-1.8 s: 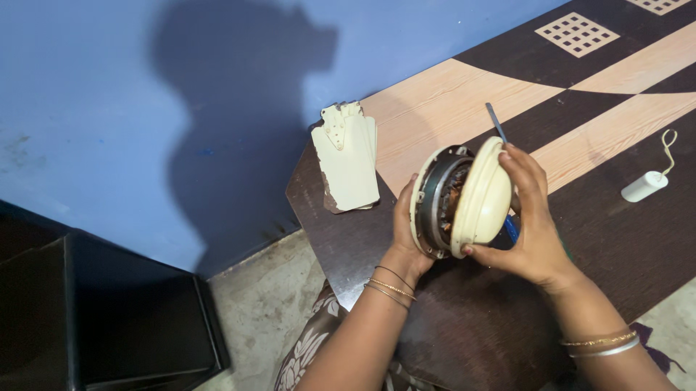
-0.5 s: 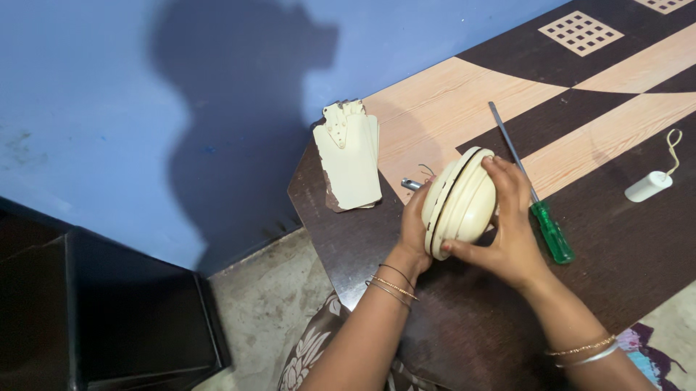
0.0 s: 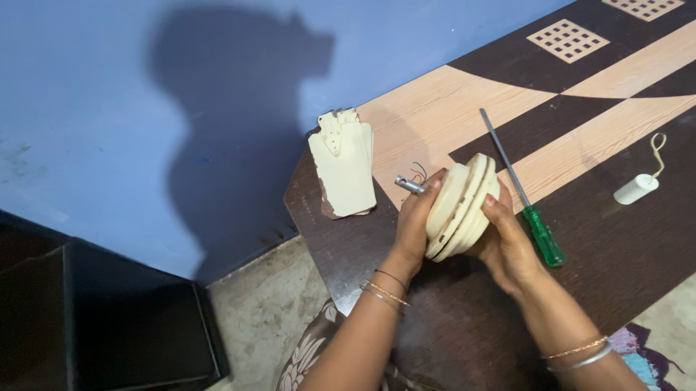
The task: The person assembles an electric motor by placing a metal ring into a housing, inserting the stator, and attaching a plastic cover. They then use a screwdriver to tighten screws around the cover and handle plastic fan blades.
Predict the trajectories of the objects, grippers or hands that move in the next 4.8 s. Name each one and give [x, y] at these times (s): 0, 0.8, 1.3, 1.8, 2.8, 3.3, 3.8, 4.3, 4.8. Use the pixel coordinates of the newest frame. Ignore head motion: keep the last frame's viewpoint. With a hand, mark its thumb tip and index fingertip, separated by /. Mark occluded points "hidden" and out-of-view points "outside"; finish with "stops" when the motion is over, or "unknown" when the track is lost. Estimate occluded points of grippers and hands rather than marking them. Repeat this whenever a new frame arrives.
cream motor housing with shaft: [452, 204] [472, 192] [473, 197] [479, 207] [508, 234] [468, 236] [469, 239] [469, 240] [464, 236]
cream domed motor cover: [478, 213] [499, 206] [498, 206] [505, 220] hidden hidden hidden hidden hidden
left hand: [436, 183]/[448, 174] [465, 189]/[449, 163] [451, 180]/[472, 184] [475, 198]/[449, 170] [460, 220]/[457, 201] [424, 222]/[425, 208] [426, 222]/[424, 209] [416, 209]/[416, 194] [410, 201]/[410, 190]
right hand: [486, 200]/[488, 174] [525, 186]/[490, 164] [497, 211]/[516, 161] [531, 194]/[486, 179] [553, 201]/[529, 209] [511, 209]/[495, 216] [513, 213]/[499, 214] [595, 174]/[597, 159] [612, 193]/[678, 159]

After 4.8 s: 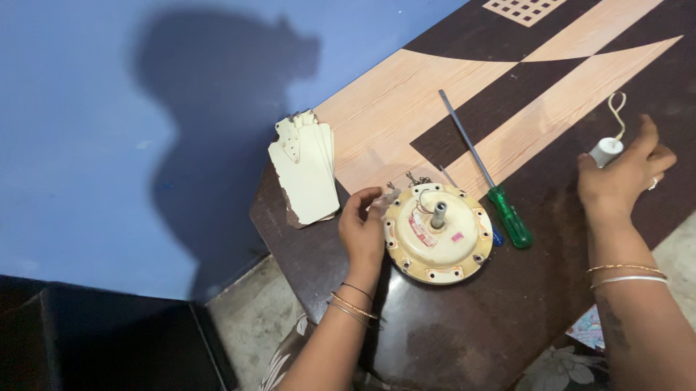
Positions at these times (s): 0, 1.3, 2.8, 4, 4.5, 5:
cream motor housing with shaft: [437, 234] [437, 235] [443, 229] [428, 244] [425, 217] [409, 217]
white cylindrical capacitor with wire: [605, 152] [512, 158] [506, 170] stops
left hand: [377, 205]/[376, 193] [377, 204]/[379, 191] [393, 211]/[391, 201] [396, 185]/[394, 180] [379, 200]/[428, 197] [368, 197]/[416, 191]
right hand: [586, 166]/[647, 122] [518, 162]/[546, 131] [476, 194]/[473, 183] [461, 192]/[438, 201] [483, 167]/[463, 158] [405, 280]/[417, 187]

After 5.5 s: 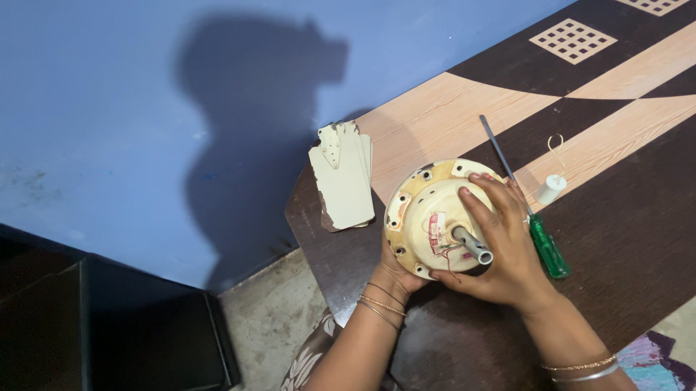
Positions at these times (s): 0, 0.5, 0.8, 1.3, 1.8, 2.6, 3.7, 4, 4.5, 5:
cream motor housing with shaft: [444, 220] [446, 222] [447, 222] [447, 222] [458, 226] [463, 253] [482, 222] [455, 235] [451, 232] [457, 234]
long green-handled screwdriver: [530, 212] [530, 212] [530, 212] [530, 212] [530, 212] [530, 212] [530, 212] [530, 212] [544, 212] [569, 172]
left hand: [404, 201]/[451, 199] [407, 201]/[455, 202] [407, 201]/[454, 201] [407, 201]/[455, 199] [417, 205]/[459, 206] [411, 227]/[428, 229] [435, 201]/[434, 185] [409, 218]/[409, 206] [408, 217]/[405, 205] [435, 209]/[412, 200]
right hand: [433, 276]/[463, 193] [437, 278]/[464, 193] [437, 276]/[467, 193] [443, 284]/[471, 183] [512, 196]/[483, 198] [502, 233]/[493, 228] [529, 221]/[512, 210] [500, 223]/[495, 205] [521, 216]/[532, 201] [538, 146]/[529, 145]

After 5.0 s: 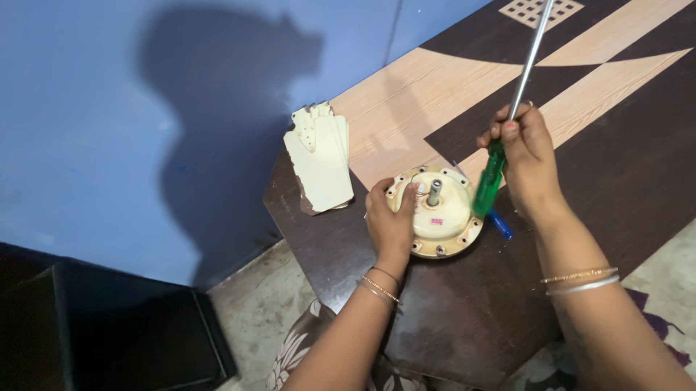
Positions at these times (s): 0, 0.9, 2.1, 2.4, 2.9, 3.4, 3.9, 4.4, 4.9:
long green-handled screwdriver: [509, 122] [517, 122] [595, 167] [598, 165] [597, 177] [608, 186] [616, 209] [583, 202] [609, 189]
left hand: [411, 189]/[389, 182] [406, 190]/[396, 182] [385, 191]/[387, 186] [389, 188]/[380, 199] [386, 187]/[383, 204] [384, 189]/[379, 204] [390, 181]/[387, 195] [387, 182]/[381, 192] [385, 187]/[382, 202]
right hand: [505, 116]/[496, 117] [503, 124]/[503, 130] [581, 159]/[540, 184] [588, 156]/[545, 181] [593, 162]/[546, 188] [546, 170]/[513, 196] [556, 176]/[517, 200] [518, 176]/[495, 205] [533, 176]/[512, 201]

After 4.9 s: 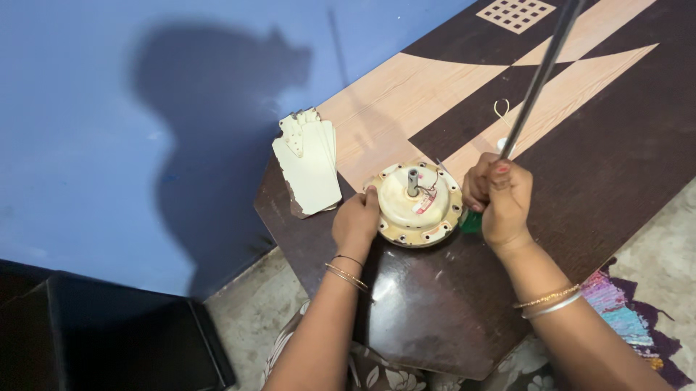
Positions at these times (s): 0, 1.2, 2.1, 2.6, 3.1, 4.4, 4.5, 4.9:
long green-handled screwdriver: [503, 159] [504, 157] [473, 150] [492, 149] [466, 161] [410, 130] [420, 125] [437, 128]
left hand: [372, 187]/[371, 202] [370, 186]/[367, 187] [376, 184]/[373, 193] [372, 185]/[368, 207] [379, 186]/[373, 203] stops
right hand: [506, 168]/[490, 194] [509, 162]/[486, 190] [475, 159]/[459, 179] [492, 155]/[471, 181] [464, 168]/[448, 192] [399, 132]/[393, 136] [406, 125]/[403, 130] [425, 120]/[423, 125]

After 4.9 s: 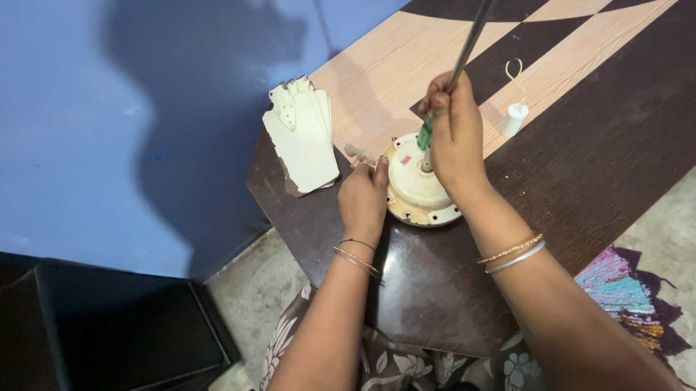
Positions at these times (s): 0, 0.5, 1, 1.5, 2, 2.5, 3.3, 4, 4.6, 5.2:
cream motor housing with shaft: [426, 181] [431, 178] [430, 179] [427, 178] [426, 178] [428, 180] [470, 212] [424, 158] [407, 131] [340, 125]
long green-handled screwdriver: [448, 91] [491, 83] [595, 122] [558, 131] [547, 126] [553, 148] stops
small clear plastic bag: [357, 153] [357, 153] [357, 153] [357, 153] [357, 153] [357, 153] [357, 153] hidden hidden [382, 182]
left hand: [384, 160]/[375, 178] [385, 159]/[374, 178] [371, 165]/[365, 178] [371, 166]/[364, 171] [375, 159]/[368, 173] [378, 162]/[374, 179] [411, 196]/[410, 211] [369, 141]/[375, 153] [345, 132]/[387, 122] [286, 143]/[310, 119]
right hand: [434, 84]/[431, 90] [480, 79]/[469, 89] [590, 118]/[599, 107] [545, 155]/[573, 135] [539, 151]/[560, 134] [476, 146]/[483, 147] [502, 182]/[500, 185] [471, 124]/[468, 134] [467, 94]/[453, 105] [354, 218]/[350, 183]

